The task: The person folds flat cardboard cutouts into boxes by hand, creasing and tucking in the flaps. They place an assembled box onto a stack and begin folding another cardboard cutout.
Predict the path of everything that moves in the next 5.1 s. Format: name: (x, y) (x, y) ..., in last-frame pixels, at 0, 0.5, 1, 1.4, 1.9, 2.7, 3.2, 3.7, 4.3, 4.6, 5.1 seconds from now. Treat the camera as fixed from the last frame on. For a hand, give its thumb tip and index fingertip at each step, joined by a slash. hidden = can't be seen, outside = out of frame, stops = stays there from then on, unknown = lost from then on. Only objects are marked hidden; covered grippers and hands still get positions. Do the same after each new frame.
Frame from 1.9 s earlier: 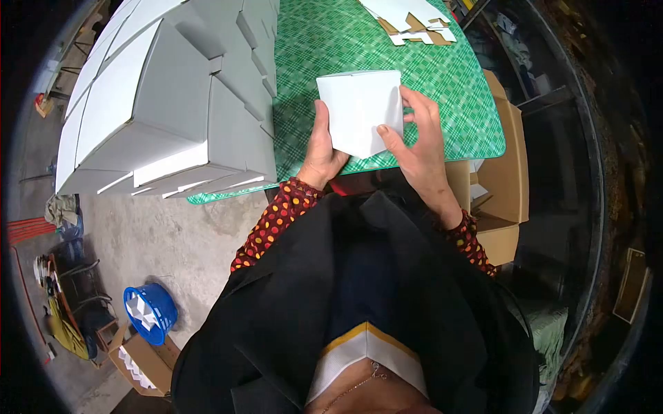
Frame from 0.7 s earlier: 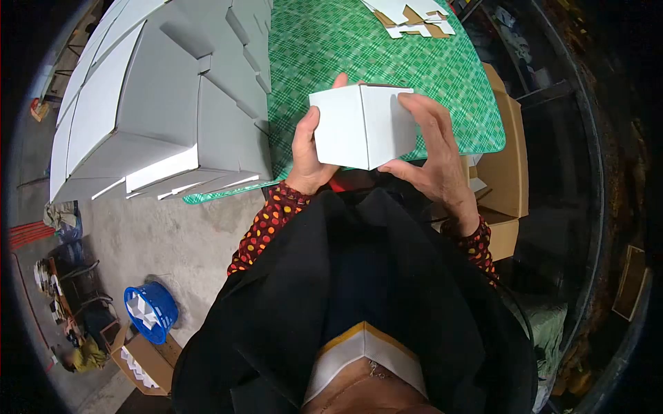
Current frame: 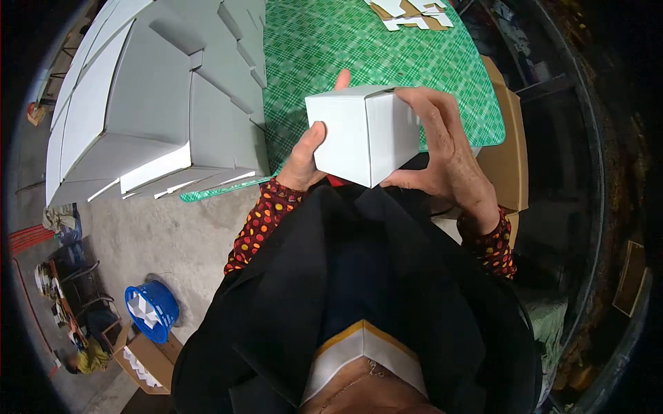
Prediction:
small white cardboard box: (363, 132) (361, 144) (359, 147) (337, 110) (332, 101) (346, 105) (383, 109) (411, 110) (413, 105) (417, 123) (408, 141)
left hand: (326, 127)/(346, 77) (326, 126)/(355, 93) (322, 126)/(355, 103) (288, 105)/(323, 88) (285, 93)/(310, 75) (291, 96)/(330, 65) (370, 131)/(345, 54) (415, 172)/(394, 79) (414, 153)/(408, 85) (403, 138)/(404, 100) (392, 128)/(407, 96)
right hand: (386, 176)/(395, 98) (380, 178)/(388, 114) (367, 184)/(388, 123) (383, 160)/(408, 130) (364, 138)/(364, 117) (335, 167)/(313, 158) (397, 119)/(399, 90) (431, 106)/(399, 85) (427, 102)/(393, 83) (423, 126)/(402, 115) (416, 137)/(403, 127)

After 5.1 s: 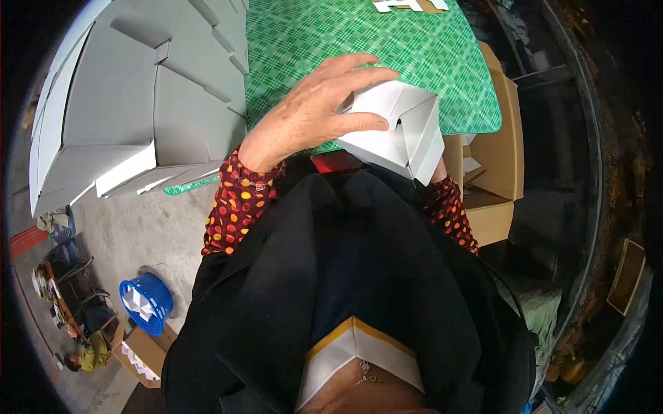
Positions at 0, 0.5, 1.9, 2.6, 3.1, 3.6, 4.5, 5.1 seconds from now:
small white cardboard box: (398, 126) (389, 135) (392, 120) (342, 104) (336, 108) (344, 111) stops
left hand: (379, 113)/(395, 79) (375, 128)/(400, 110) (366, 165)/(372, 66) (291, 94)/(329, 63) (263, 97)/(309, 79) (273, 95)/(318, 83) (279, 97)/(319, 83) (281, 96)/(318, 80)
right hand: (407, 122)/(393, 111) (403, 129)/(388, 123) (428, 119)/(401, 97) (340, 126)/(333, 108) (342, 155)/(337, 139) (331, 144)/(330, 132) (325, 113)/(326, 111) (329, 117)/(326, 109)

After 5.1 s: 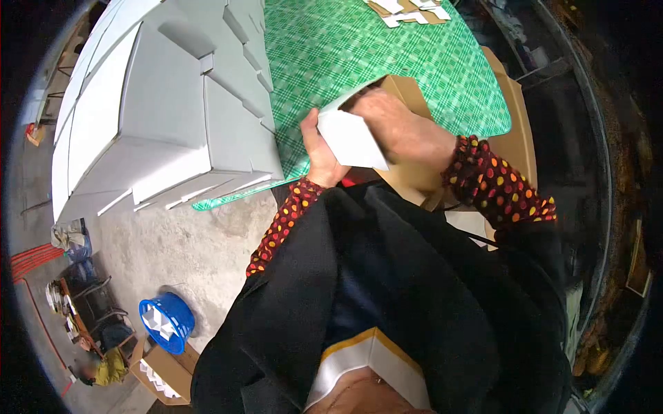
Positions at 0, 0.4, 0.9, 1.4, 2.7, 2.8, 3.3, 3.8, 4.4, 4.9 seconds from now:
small white cardboard box: (375, 124) (371, 127) (387, 117) (388, 98) (398, 121) (394, 117) (372, 103) (372, 108) (369, 108) (372, 101)
left hand: (310, 111)/(342, 96) (297, 111)/(344, 85) (331, 102)/(310, 74) (369, 134)/(333, 87) (357, 120)/(352, 126) (354, 120)/(348, 129) (340, 117)/(335, 126) (323, 107)/(325, 98) (345, 123)/(328, 86) (367, 127)/(335, 84)
right hand: (359, 129)/(355, 122) (461, 139)/(459, 105) (443, 118)/(437, 91) (455, 102)/(446, 92) (431, 123)/(440, 91) (431, 110)/(440, 80) (400, 121)/(387, 110) (411, 115)/(412, 88) (405, 106)/(395, 85) (378, 115)/(374, 112)

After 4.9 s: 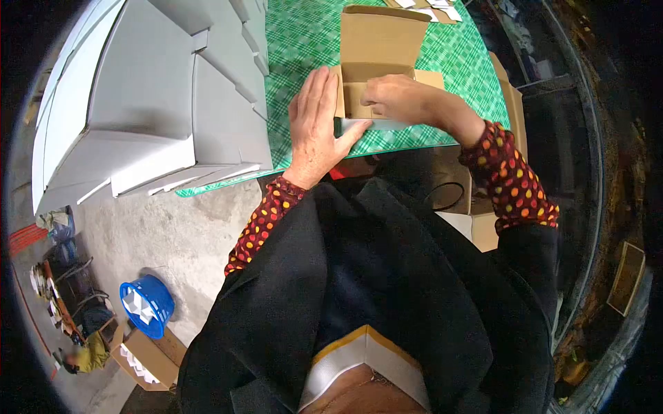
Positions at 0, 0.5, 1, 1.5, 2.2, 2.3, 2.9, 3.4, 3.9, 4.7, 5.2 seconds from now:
small white cardboard box: (373, 95) (376, 92) (376, 92) (374, 89) (372, 99) (375, 100) (376, 98) (377, 99) (381, 105) (385, 110) (385, 112)
left hand: (365, 122)/(337, 74) (368, 124)/(342, 72) (364, 116)/(336, 66) (368, 117)/(338, 67) (344, 126)/(313, 86) (350, 125)/(321, 82) (355, 116)/(347, 78) (354, 110)/(335, 67) (350, 112)/(342, 76) (360, 140)/(354, 86) (360, 139)/(367, 97)
right hand: (378, 110)/(373, 106) (354, 103)/(355, 99) (399, 95)/(390, 80) (414, 101)/(411, 80) (421, 108)/(442, 78) (417, 111)/(429, 79) (404, 102)/(403, 74) (403, 91)/(407, 58) (407, 95)/(398, 74) (416, 93)/(397, 81) (409, 98)/(399, 77)

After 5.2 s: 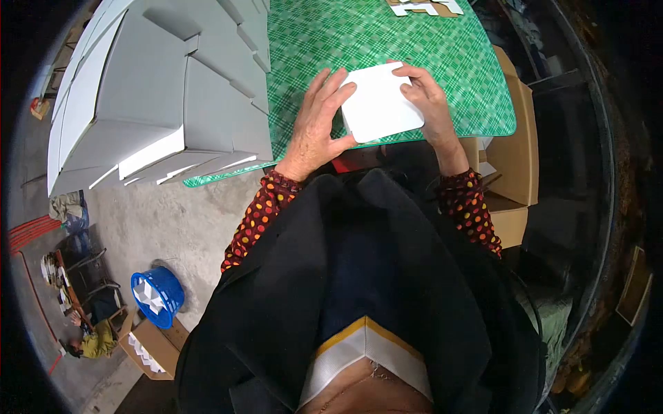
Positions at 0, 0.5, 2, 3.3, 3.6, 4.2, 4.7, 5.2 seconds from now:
small white cardboard box: (379, 103) (380, 103) (380, 101) (369, 96) (379, 92) (355, 93) stops
left hand: (357, 131)/(359, 88) (367, 137)/(374, 101) (379, 128)/(365, 72) (372, 123)/(342, 69) (370, 122)/(340, 70) (336, 96)/(328, 65) (330, 94)/(332, 70) (328, 94)/(333, 69)
right hand: (403, 89)/(393, 69) (402, 89)/(396, 60) (397, 124)/(402, 67) (361, 84)/(357, 47) (316, 109)/(313, 62) (380, 96)/(389, 57) (384, 85)/(386, 71) (383, 79)/(382, 70)

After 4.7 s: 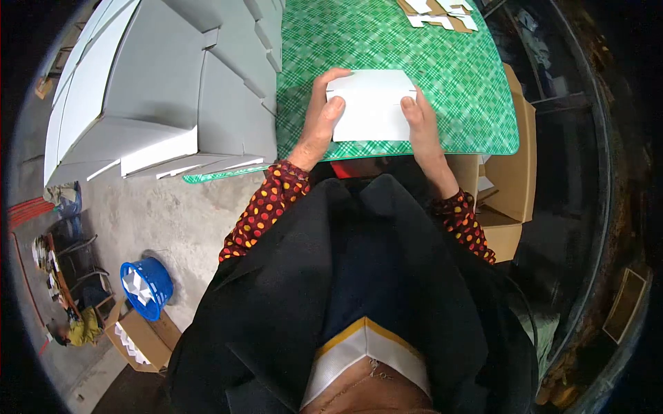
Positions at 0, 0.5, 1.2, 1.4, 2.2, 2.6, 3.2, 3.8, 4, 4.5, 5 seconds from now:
small white cardboard box: (371, 106) (369, 103) (370, 104) (369, 104) (374, 111) (376, 113) (377, 119) (379, 120) stops
left hand: (344, 102)/(346, 76) (341, 101)/(348, 76) (339, 93)/(347, 77) (344, 97)/(348, 80) (372, 112)/(365, 87) (376, 119)/(373, 88) (375, 118)/(383, 91) (375, 117)/(387, 97) (376, 118)/(391, 98) (378, 127)/(395, 101) (374, 137)/(411, 105)
right hand: (398, 98)/(399, 82) (397, 91)/(394, 81) (395, 86)/(394, 74) (390, 91)/(395, 69) (387, 124)/(397, 77) (387, 129)/(398, 77) (389, 145)/(399, 79) (390, 143)/(398, 79) (392, 142)/(399, 78) (394, 142)/(403, 78) (387, 147)/(403, 79)

